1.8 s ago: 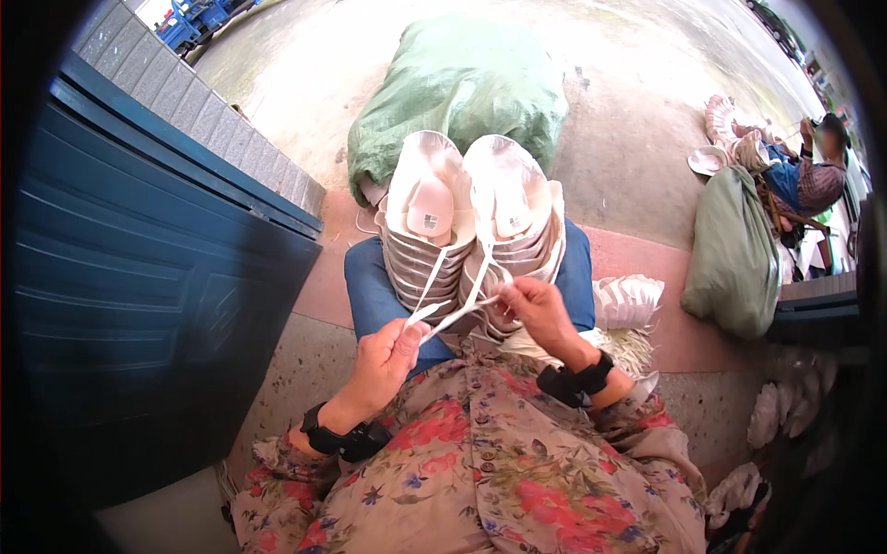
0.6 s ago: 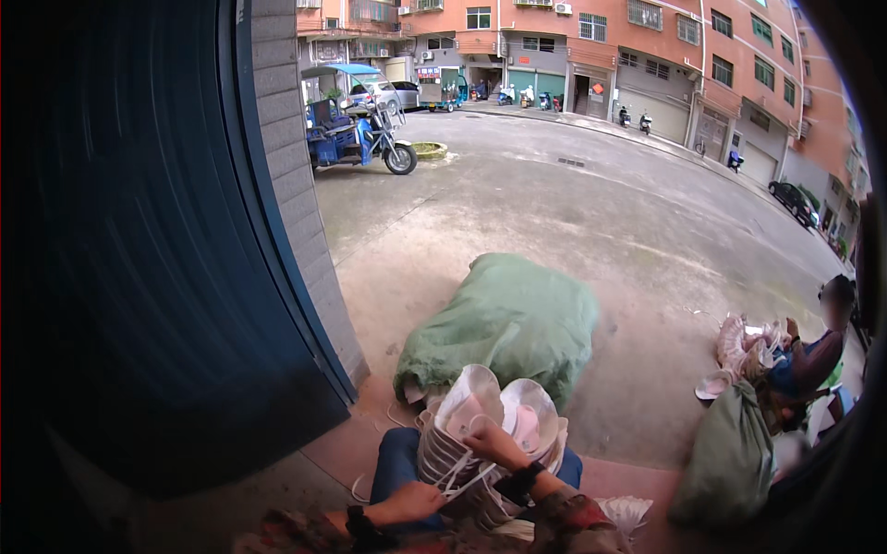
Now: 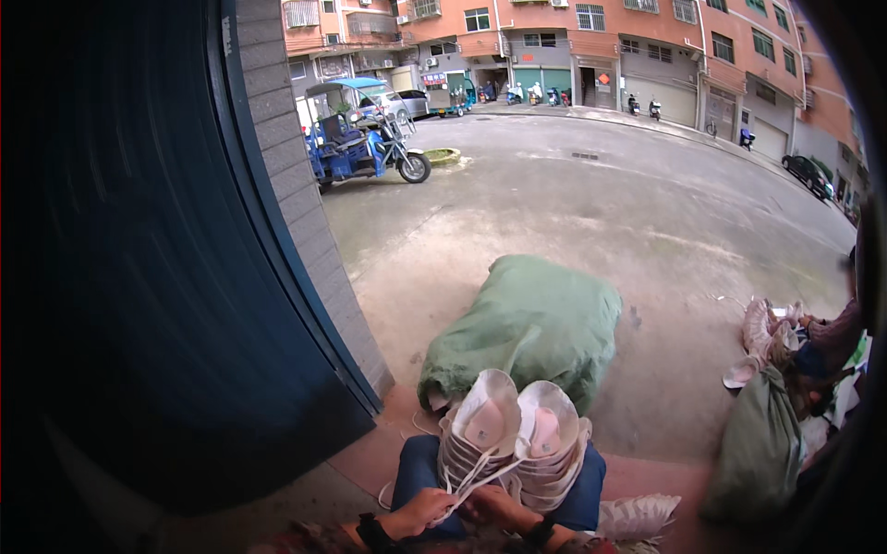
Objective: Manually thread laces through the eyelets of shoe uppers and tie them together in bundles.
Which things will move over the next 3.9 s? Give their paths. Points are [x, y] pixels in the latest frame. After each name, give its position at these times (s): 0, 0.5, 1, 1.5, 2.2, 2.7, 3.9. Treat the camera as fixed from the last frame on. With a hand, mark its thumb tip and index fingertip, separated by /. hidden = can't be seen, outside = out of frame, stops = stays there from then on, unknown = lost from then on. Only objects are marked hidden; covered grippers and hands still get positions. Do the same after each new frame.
white bundle-tying lace: [478, 481] [487, 494] [508, 443] [515, 444] [517, 443] [520, 437] [490, 450]
left hand: [459, 497]/[455, 508] [475, 508]/[465, 520] [508, 444]/[514, 442] [515, 440]/[527, 428] [508, 448]/[505, 438] [507, 444]/[515, 444] [461, 435]/[470, 434]
right hand: [464, 505]/[464, 504] [480, 498]/[473, 504] [512, 449]/[500, 448] [520, 443]/[519, 464] [530, 437]/[522, 447] [523, 439]/[525, 434] [516, 451]/[513, 453]

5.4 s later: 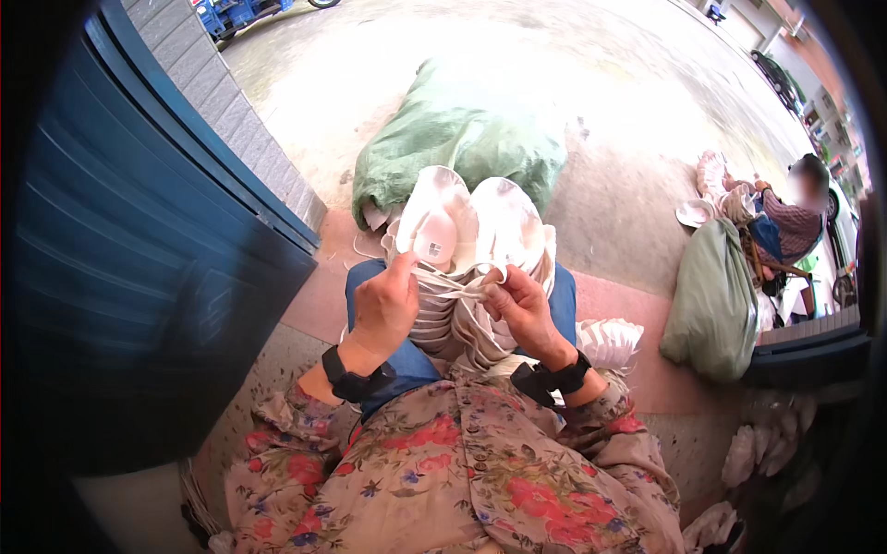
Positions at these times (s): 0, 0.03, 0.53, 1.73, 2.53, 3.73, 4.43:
strung stack of white shoe uppers: [468, 256] [468, 256] [468, 256] [468, 272] [463, 275] [467, 236] [423, 255]
white and pink shoe upper: [504, 222] [504, 222] [504, 222] [504, 222] [566, 243] [605, 82] [492, 265]
white bundle-tying lace: [455, 284] [459, 285] [538, 304] [577, 256] [492, 235] [518, 35] [428, 258]
left hand: [407, 271]/[410, 253] [407, 272]/[407, 251] [415, 319]/[421, 291] [420, 216]/[411, 208] [440, 266]/[442, 256] [361, 21]/[339, 34] [385, 261]/[376, 264]
right hand: [489, 288]/[485, 289] [490, 288]/[485, 289] [530, 283]/[528, 263] [605, 278]/[593, 270] [562, 277]/[557, 262] [658, 59]/[621, 33] [511, 272]/[502, 259]

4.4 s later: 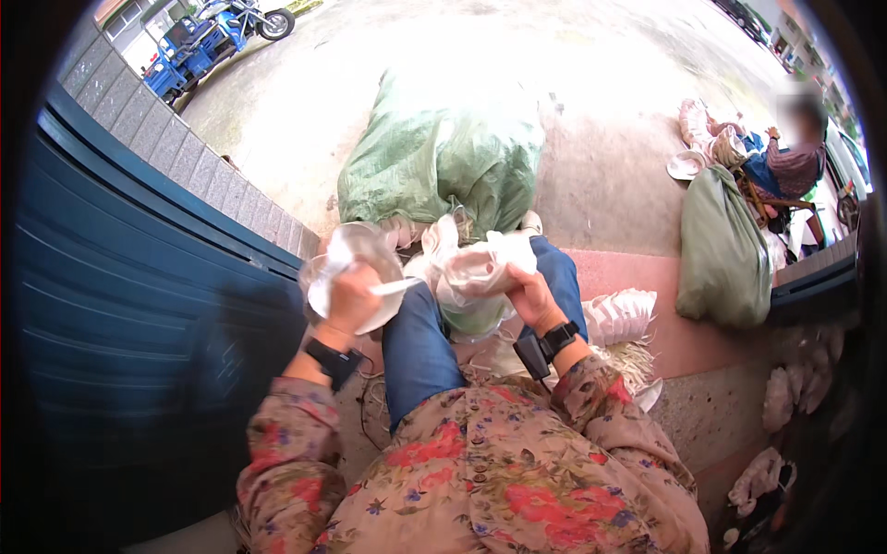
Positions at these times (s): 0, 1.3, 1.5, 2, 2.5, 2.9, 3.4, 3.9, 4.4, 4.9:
strung stack of white shoe uppers: [416, 270] [412, 309] [412, 309] [412, 309] [411, 320] stops
white and pink shoe upper: [482, 269] [468, 276] [467, 280] [469, 295] [472, 294] [471, 295] [470, 290] [471, 289] [474, 297] [476, 297]
white bundle-tying lace: [399, 285] [410, 345] stops
left hand: [378, 283]/[370, 289] [444, 315]/[431, 286] [449, 336]/[445, 307] [407, 324]/[406, 303] [310, 293]/[309, 295] [450, 325]/[445, 321] [473, 333]/[458, 337] [477, 321]/[472, 316] [475, 307]/[467, 301] [467, 310]/[470, 312]
right hand: [506, 270]/[495, 258] [486, 317]/[480, 292] [484, 314]/[477, 298] [484, 302]/[493, 297] [498, 341]/[497, 338] [495, 329]/[493, 325] [483, 323]/[490, 315] [506, 308]/[509, 301] [514, 307]/[515, 296] [513, 309]/[514, 298]

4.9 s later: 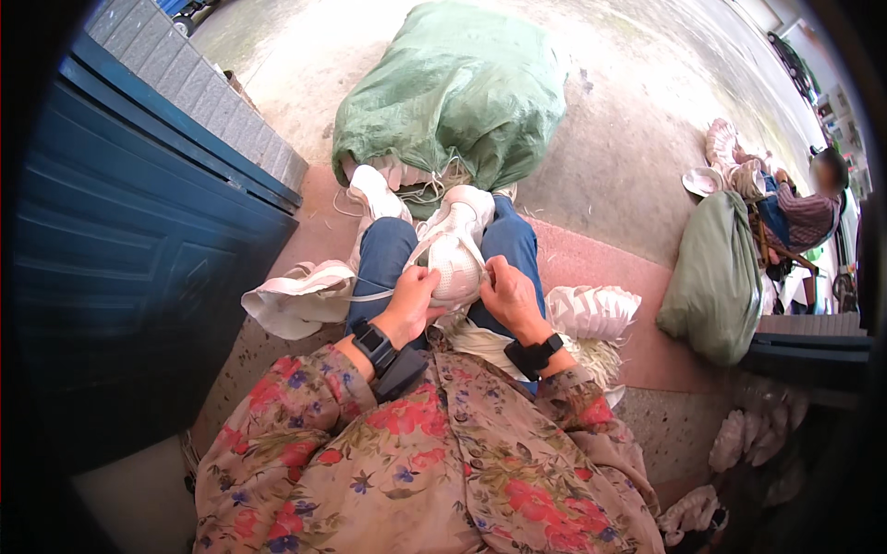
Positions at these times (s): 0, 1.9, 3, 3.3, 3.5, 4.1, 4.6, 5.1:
flat white shoelace: hidden hidden hidden [493, 333] [528, 303] [491, 311] [458, 313] [467, 247]
left hand: [439, 271]/[443, 274] [436, 284]/[450, 269] [527, 484]/[472, 494] [473, 330]/[480, 317] [518, 327]/[523, 317] [417, 302]/[416, 309] [453, 313]/[455, 322] [455, 246]/[453, 223]
right hand: [490, 280]/[493, 269] [479, 291]/[488, 282] [514, 331]/[513, 328] [507, 339]/[507, 337] [545, 303]/[543, 301] [584, 319]/[577, 308] [453, 316]/[444, 324] [476, 251]/[470, 252]

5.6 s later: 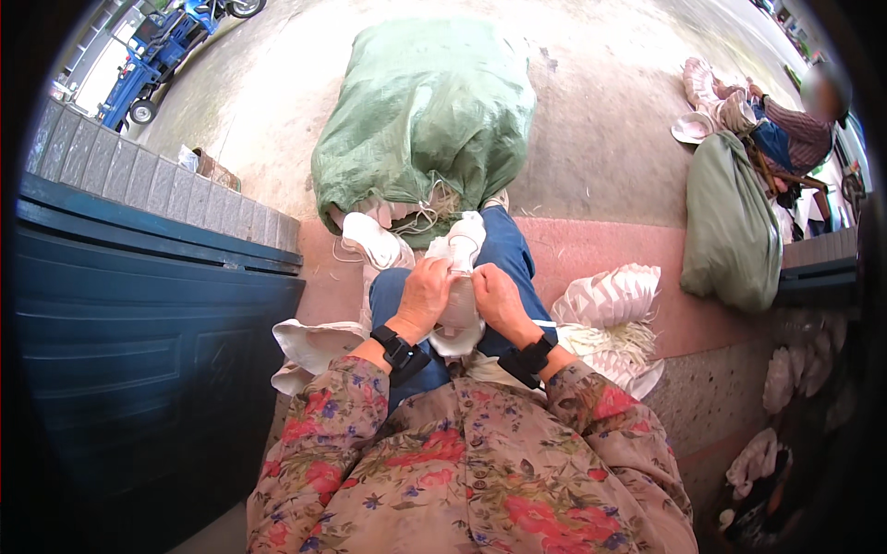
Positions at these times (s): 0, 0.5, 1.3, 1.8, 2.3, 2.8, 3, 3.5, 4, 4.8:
flat white shoelace: [463, 274] [466, 275] [463, 274] [447, 264] [443, 271] [356, 304] [423, 287] [478, 277] [469, 273] [450, 276]
left hand: [454, 277]/[450, 264] [455, 282]/[451, 268] [457, 277]/[452, 270] [450, 271]/[443, 264] [411, 270]/[407, 269] [97, 376]/[98, 381] [127, 359]/[127, 357] [404, 300]/[406, 291] [460, 283]/[464, 286] [457, 281]/[462, 280]
right hand: [476, 274]/[478, 278] [479, 274]/[479, 278] [477, 276]/[478, 277] [461, 266]/[458, 260] [477, 295]/[476, 271] [485, 287]/[491, 268] [655, 276]/[648, 273] [757, 284]/[759, 262] [492, 294]/[493, 296] [475, 272]/[477, 271]

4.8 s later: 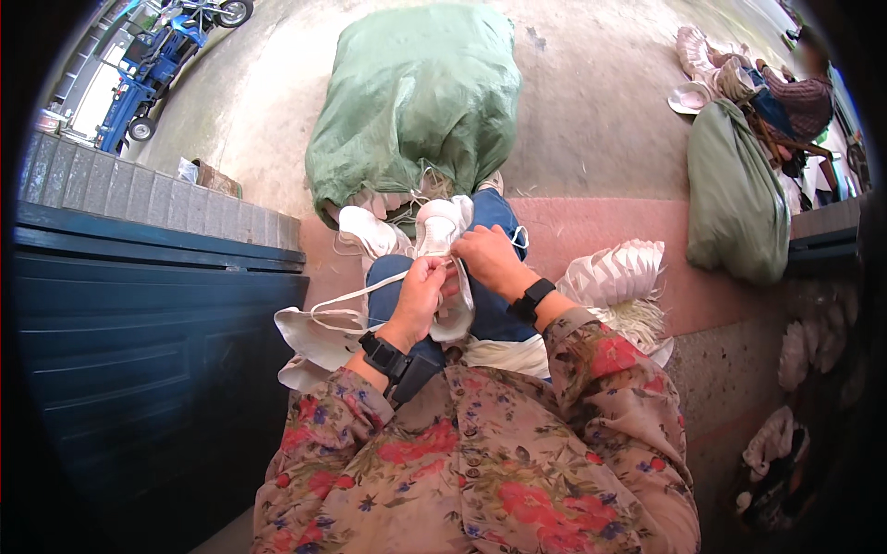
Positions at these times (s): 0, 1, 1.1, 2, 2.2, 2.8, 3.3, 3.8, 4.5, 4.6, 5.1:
flat white shoelace: [437, 260] [446, 255] [445, 255] [511, 273] [537, 278] [466, 263] [426, 252] [429, 241] [426, 253] stops
left hand: [443, 265]/[448, 264] [454, 274]/[445, 270] [452, 275]/[443, 272] [442, 224]/[419, 218] [445, 223]/[424, 217] [418, 274]/[417, 251] [422, 266]/[421, 268] [427, 254]/[422, 255] [427, 270]/[421, 263] [427, 271]/[424, 262] [425, 267]/[430, 257]
right hand: [463, 256]/[465, 254] [466, 271]/[464, 262] [465, 272]/[463, 262] [727, 289]/[717, 274] [832, 331]/[827, 317] [629, 253]/[617, 250] [443, 250]/[446, 244] [441, 242]/[446, 242] [438, 267]/[442, 270] stops

